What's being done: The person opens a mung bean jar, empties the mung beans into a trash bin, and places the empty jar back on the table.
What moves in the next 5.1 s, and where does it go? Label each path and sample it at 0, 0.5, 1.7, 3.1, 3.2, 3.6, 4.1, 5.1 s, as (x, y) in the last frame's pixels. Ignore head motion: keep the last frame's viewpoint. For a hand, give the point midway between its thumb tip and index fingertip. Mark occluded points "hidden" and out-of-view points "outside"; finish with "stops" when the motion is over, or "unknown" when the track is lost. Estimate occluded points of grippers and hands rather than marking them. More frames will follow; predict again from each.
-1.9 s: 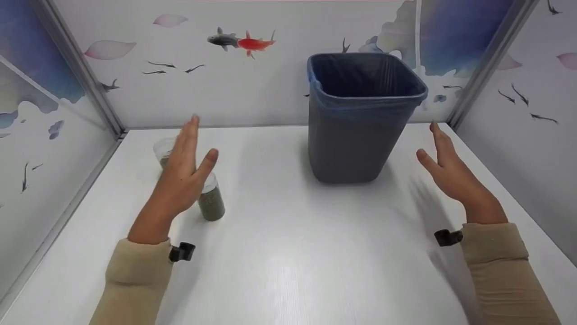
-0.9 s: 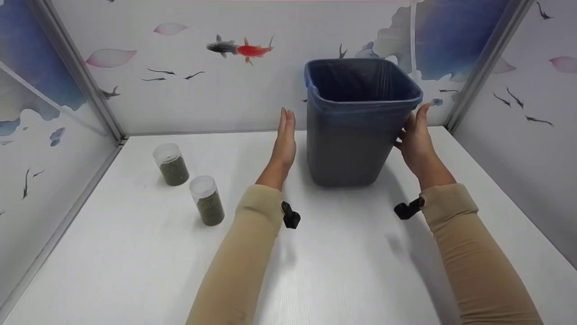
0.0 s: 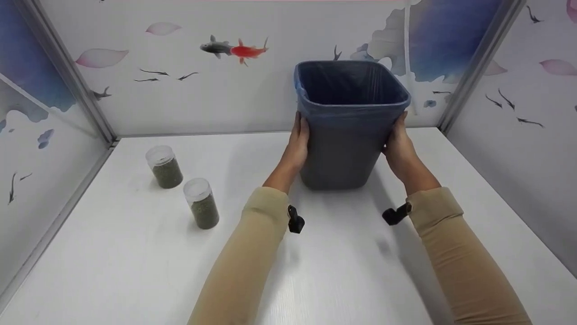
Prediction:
gray trash bin with blue liner: (346, 124) (336, 129) (308, 140) (302, 140) stops
clear jar of mung beans: (202, 205) (202, 205) (202, 205) (202, 205) (202, 205) (202, 205) (206, 206) (245, 217)
clear plastic jar lid: (197, 189) (197, 189) (197, 189) (197, 189) (197, 189) (197, 189) (199, 189) (241, 200)
right hand: (401, 111) (390, 117) (358, 137) (358, 133) (357, 133) (357, 133) (355, 134) (353, 135)

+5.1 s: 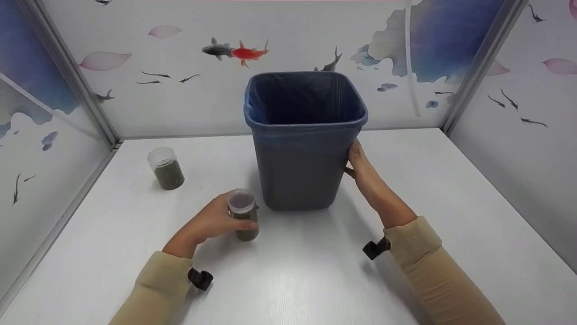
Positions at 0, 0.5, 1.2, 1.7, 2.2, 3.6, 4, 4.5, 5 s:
clear jar of mung beans: (244, 218) (275, 227) (294, 226) (295, 227) (293, 228) (295, 233) stops
clear plastic jar lid: (241, 201) (274, 211) (295, 210) (295, 210) (294, 211) (296, 214) stops
left hand: (259, 212) (291, 219) (310, 222) (310, 224) (312, 226) stops
right hand: (353, 136) (349, 138) (347, 140) (362, 142) (327, 202) (286, 218) (286, 220) (291, 217) (292, 216)

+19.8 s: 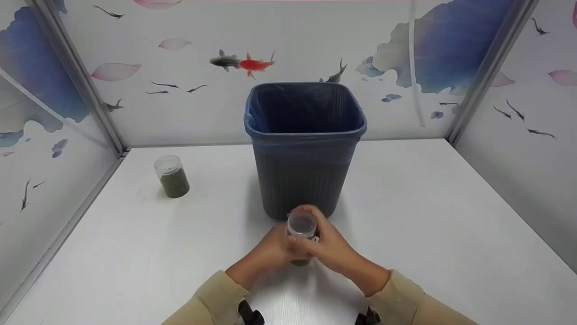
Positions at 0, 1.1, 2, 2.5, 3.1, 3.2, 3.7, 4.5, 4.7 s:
clear plastic jar lid: (302, 224) (302, 223) (302, 222) (311, 212) (323, 204) (325, 204) (344, 231) (392, 216) (395, 213)
right hand: (295, 224) (298, 225) (296, 223) (305, 210) (323, 207) (326, 207) (346, 232) (394, 219) (397, 215)

